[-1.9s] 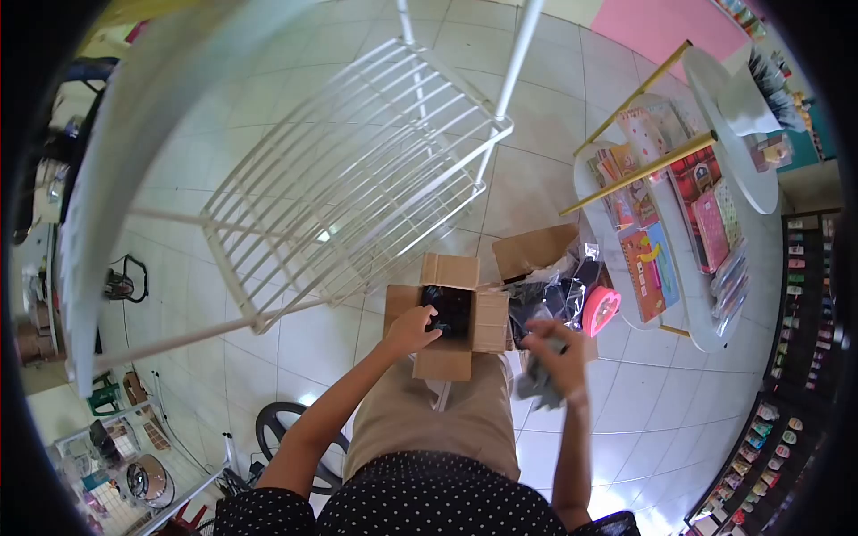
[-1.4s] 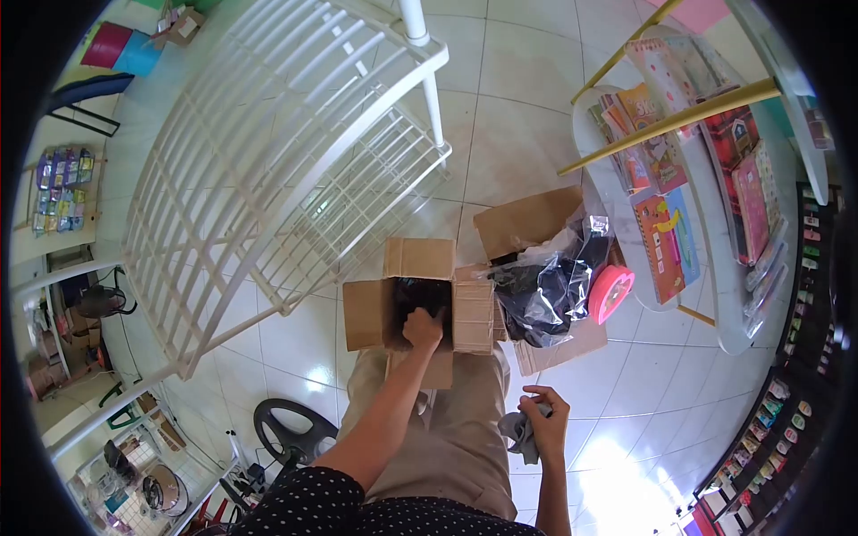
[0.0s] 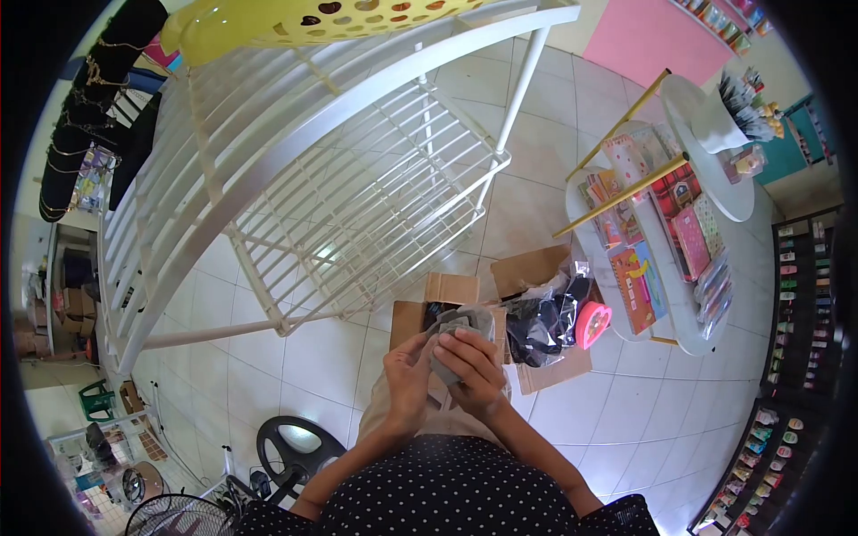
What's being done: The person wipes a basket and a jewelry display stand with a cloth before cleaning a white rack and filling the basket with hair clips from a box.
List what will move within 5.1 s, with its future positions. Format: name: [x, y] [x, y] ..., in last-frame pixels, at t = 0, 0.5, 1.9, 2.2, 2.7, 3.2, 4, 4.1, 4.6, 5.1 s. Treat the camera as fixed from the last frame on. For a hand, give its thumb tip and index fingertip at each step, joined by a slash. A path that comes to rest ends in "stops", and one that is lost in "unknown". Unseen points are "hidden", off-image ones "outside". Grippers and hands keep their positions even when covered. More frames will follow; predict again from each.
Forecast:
grey cloth: [460, 338] [499, 367] outside [637, 377] [555, 400] [543, 400] [527, 369] [516, 347] [472, 334] [497, 328]
large grey hair clip: [450, 340] [470, 339] outside stops
glossy dark maroon hair clip: hidden hidden hidden hidden hidden hidden [457, 328] [461, 331] [435, 358] [440, 344]
left hand: [433, 340]/[439, 331] [460, 362]/[456, 335] [251, 98]/outside [453, 335]/[458, 322] [462, 331]/[454, 308] [461, 327]/[463, 311] [449, 322]/[463, 311] [451, 328]/[469, 318] [442, 323]/[455, 320] [431, 303]/[461, 310]
right hand: [446, 364]/[441, 345] [505, 358]/[516, 333] unknown

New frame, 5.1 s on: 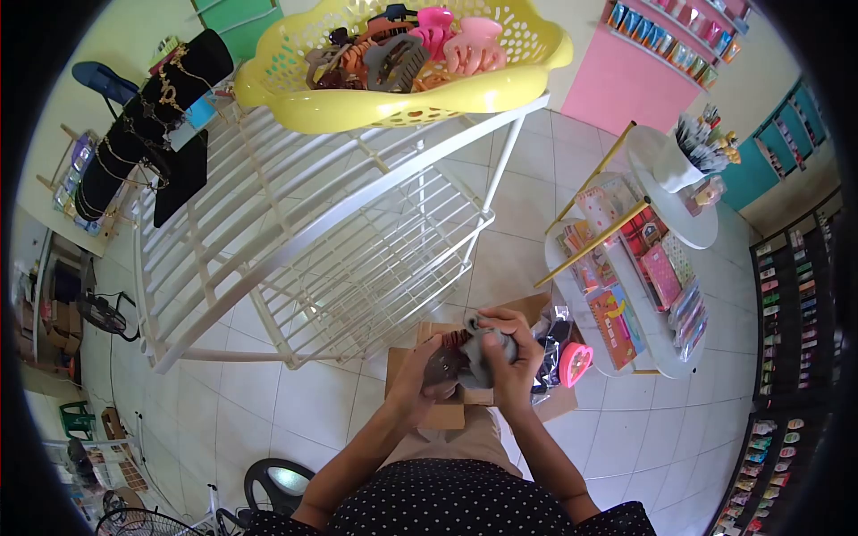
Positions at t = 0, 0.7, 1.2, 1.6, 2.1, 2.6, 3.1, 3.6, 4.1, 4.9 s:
grey cloth: [488, 351] [677, 102] [551, 46] [536, 405] [419, 401] [489, 474] [570, 16] [561, 24] [516, 395] [438, 394]
dark red hair clip: [454, 344] [536, 22] [431, 62] stops
glossy dark maroon hair clip: [441, 368] [407, 376] [378, 375] [381, 364] [391, 377] [408, 396] [382, 116] [380, 29] hidden hidden
small black hair clip: hidden hidden hidden hidden hidden [470, 371] outside [455, 12] stops
left hand: [434, 334]/[457, 341] [393, 337]/[416, 349] [350, 344]/[384, 358] [335, 346]/[417, 325] [420, 359]/[454, 322] [473, 435]/[430, 317] outside [401, 8]/[383, 1] [433, 379]/[433, 363] [399, 420]/[400, 409]
right hand: [479, 337]/[486, 322] [562, 60]/[564, 26] [451, 23]/outside [520, 341]/[527, 296] [397, 387]/[414, 365] [454, 411]/[455, 316] outside outside [497, 365]/[497, 359] [421, 373]/[429, 356]

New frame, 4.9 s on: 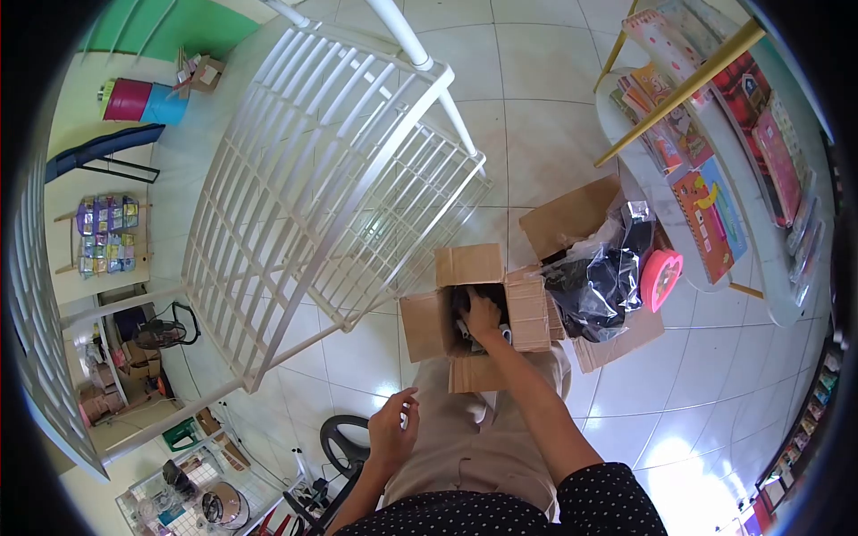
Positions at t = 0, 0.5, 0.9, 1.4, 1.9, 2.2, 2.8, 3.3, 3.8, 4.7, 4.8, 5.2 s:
grey cloth: [485, 335] [474, 419] [419, 490] [391, 529] outside outside outside outside hidden hidden hidden hidden
small black hair clip: hidden hidden [396, 411] [344, 445] [315, 474] [307, 488] [292, 514] outside hidden hidden hidden hidden
dark red hair clip: hidden hidden hidden hidden [311, 482] [309, 493] [307, 512] [304, 530] [243, 534] [139, 520] outside hidden
mauve square hair clip: hidden hidden hidden [313, 423] [262, 442] [259, 453] [253, 475] [249, 492] outside [128, 504] [134, 523] hidden
left hand: [414, 407]/[414, 392] [467, 370]/[465, 330] [383, 399]/[400, 365] [338, 431]/[357, 431] [286, 469]/[297, 444] [284, 469]/[278, 448] [273, 496]/[273, 477] [263, 513]/[273, 496] outside [94, 472]/[92, 451] [93, 487]/[89, 459] unknown
right hand: [460, 310]/[467, 286] [457, 389]/[469, 341] [389, 453]/[403, 393] [335, 490]/[351, 450] [320, 483]/[349, 459] [255, 529]/[222, 503] [264, 527]/[273, 511] outside unknown

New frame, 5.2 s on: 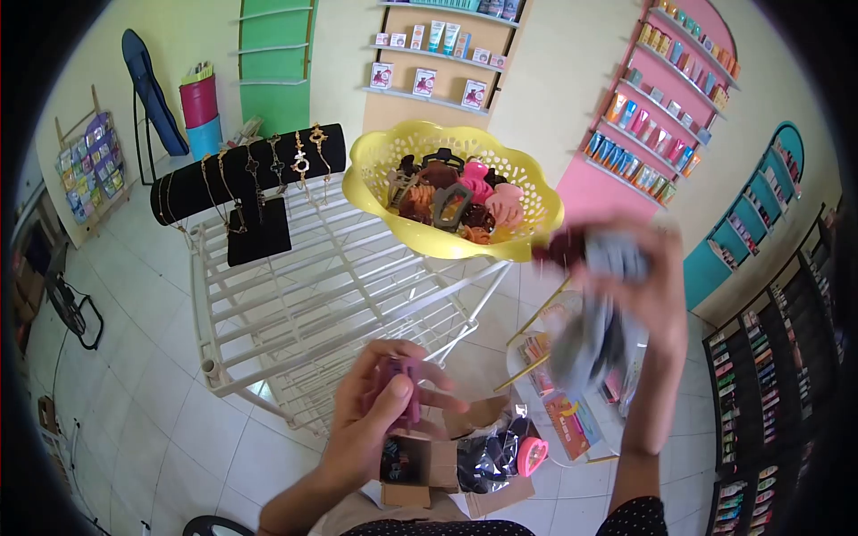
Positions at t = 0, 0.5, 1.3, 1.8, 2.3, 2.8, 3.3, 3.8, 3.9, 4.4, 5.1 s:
grey cloth: [601, 308] [575, 202] [638, 263] [444, 474] [438, 474] [432, 474] [424, 474] [469, 430] [453, 427] [487, 432] [599, 221]
dark red hair clip: [560, 249] [529, 190] [524, 191] [524, 191] [524, 191] [524, 191] [524, 191] [524, 191] [524, 191] [524, 191] hidden
mauve square hair clip: [398, 389] [303, 425] [403, 171] hidden hidden hidden hidden hidden [405, 155] stops
taupe hair clip: hidden hidden hidden hidden hidden hidden [414, 448] [444, 422] [444, 422] [449, 419] [528, 183]
left hand: [400, 366]/[420, 355] [352, 450]/[312, 370] [428, 161]/[412, 138] [366, 457]/[366, 452] [319, 529]/[317, 524] [334, 515]/[333, 508] [392, 464]/[384, 453] [437, 427]/[438, 417] [432, 424]/[438, 416] [435, 412]/[443, 405] [444, 424]/[445, 391]
right hand: [574, 275]/[578, 229] [534, 196]/[543, 181] [626, 220]/[626, 204] [427, 454]/[427, 454] [401, 458]/[404, 451] [406, 451]/[402, 450] [423, 451]/[423, 453] [481, 415]/[480, 400] [451, 425]/[455, 403] [495, 404]/[494, 401] [552, 166]/[550, 158]

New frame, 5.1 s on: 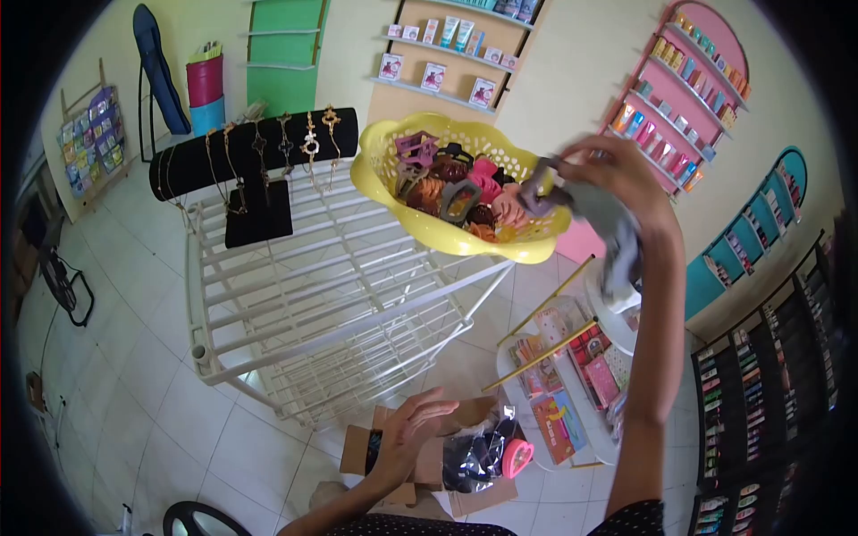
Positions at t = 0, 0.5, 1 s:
grey cloth: [606, 230] [573, 210] [433, 467]
left hand: [438, 422]/[440, 390] [384, 429]/[385, 413] [351, 465]/[350, 454]
right hand: [565, 172]/[563, 165] [528, 162]/[523, 157] [406, 450]/[406, 447]

